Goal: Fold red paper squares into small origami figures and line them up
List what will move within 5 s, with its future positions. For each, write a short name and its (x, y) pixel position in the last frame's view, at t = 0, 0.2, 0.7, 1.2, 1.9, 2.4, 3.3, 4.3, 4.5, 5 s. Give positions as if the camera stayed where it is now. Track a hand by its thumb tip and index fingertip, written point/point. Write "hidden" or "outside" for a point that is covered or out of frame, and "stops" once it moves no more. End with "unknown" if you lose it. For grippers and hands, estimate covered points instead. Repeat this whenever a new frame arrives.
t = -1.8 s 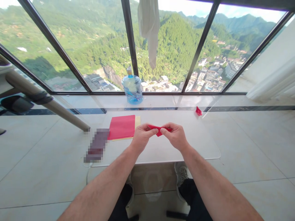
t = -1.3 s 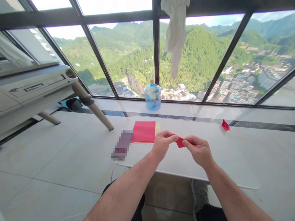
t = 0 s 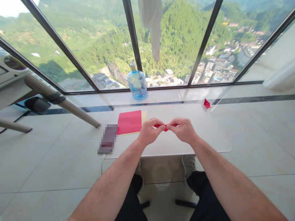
partly folded red origami paper: (165, 128) (164, 126) (165, 127) (166, 127) (166, 124) (163, 120) (166, 125) (166, 123) (167, 122) (168, 121)
left hand: (165, 126)/(165, 128) (162, 124)/(163, 127) (162, 125)/(162, 127) (163, 125)/(163, 127) (164, 122)/(162, 119) (162, 118)/(162, 115) (165, 122)/(167, 118) (167, 126)/(169, 124) (166, 124)/(169, 123) (165, 124)/(166, 118)
right hand: (167, 125)/(167, 128) (167, 125)/(167, 126) (168, 124)/(168, 126) (169, 124)/(170, 127) (169, 122)/(169, 122) (165, 126)/(165, 124) (168, 123)/(166, 121) (169, 123)/(167, 122) (169, 123)/(168, 121) (170, 121)/(170, 120)

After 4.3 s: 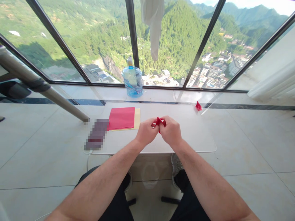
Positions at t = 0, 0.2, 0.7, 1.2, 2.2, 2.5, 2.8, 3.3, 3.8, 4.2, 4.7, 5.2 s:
left hand: (159, 124)/(162, 123) (159, 123)/(161, 122) (157, 122)/(159, 117) (159, 122)/(162, 115) (157, 123)/(158, 111) (158, 123)/(160, 111) (159, 125)/(160, 112) (157, 118)/(158, 116) (160, 121)/(159, 117) (161, 122)/(160, 118) (162, 123)/(159, 120) (161, 121)/(158, 121)
right hand: (161, 122)/(160, 121) (162, 121)/(161, 120) (163, 120)/(162, 119) (162, 119)/(163, 119) (161, 119)/(166, 116) (161, 117)/(165, 116) (161, 118)/(164, 118) (160, 123)/(157, 116) (159, 119)/(159, 117) stops

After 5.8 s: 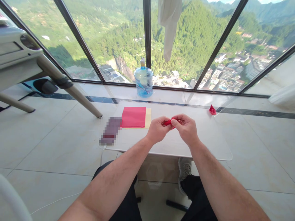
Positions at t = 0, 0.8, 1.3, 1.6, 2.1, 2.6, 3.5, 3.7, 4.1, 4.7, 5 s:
left hand: (176, 125)/(173, 125) (175, 130)/(173, 128) (174, 129)/(174, 128) (171, 124)/(170, 123) (170, 121)/(166, 118) (170, 120)/(165, 117) (169, 120)/(165, 120) (170, 120)/(167, 121) (172, 123)/(168, 124) (172, 125)/(170, 122) (171, 125)/(168, 118)
right hand: (172, 120)/(173, 120) (173, 119)/(172, 121) (175, 117)/(175, 120) (176, 117)/(176, 118) (170, 123)/(172, 127) (171, 122)/(172, 125) (170, 123)/(171, 126) (171, 122)/(172, 126) (172, 121)/(172, 123) (172, 121)/(173, 125) (173, 122)/(175, 120)

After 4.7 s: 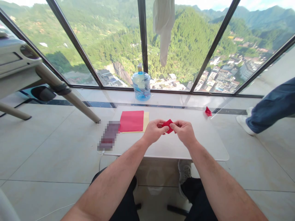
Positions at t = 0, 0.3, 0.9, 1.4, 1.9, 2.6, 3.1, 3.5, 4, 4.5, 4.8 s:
right hand: (169, 124)/(170, 128) (170, 125)/(172, 123) (170, 127)/(171, 128) (170, 126)/(170, 126) (172, 129)/(169, 127) (173, 128)/(167, 124) (175, 129)/(167, 127) (173, 129)/(170, 128) (169, 125)/(169, 126) stops

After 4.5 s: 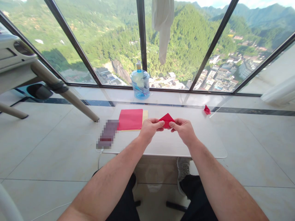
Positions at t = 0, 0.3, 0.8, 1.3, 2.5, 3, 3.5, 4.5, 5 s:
left hand: (167, 121)/(163, 124) (167, 121)/(163, 124) (167, 121)/(163, 125) (167, 124)/(164, 125) (167, 124)/(168, 118) (166, 123)/(165, 122) (164, 126)/(164, 124) (166, 123)/(161, 121) (168, 125)/(167, 124)

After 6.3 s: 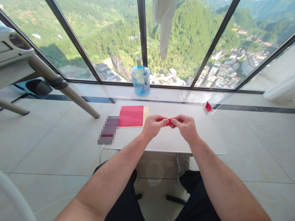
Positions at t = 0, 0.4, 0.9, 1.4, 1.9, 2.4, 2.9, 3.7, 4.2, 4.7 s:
partly folded red origami paper: (169, 122) (168, 124) (167, 119) (165, 121) (167, 120) (170, 119) (169, 121) (167, 122) (163, 120) (166, 120)

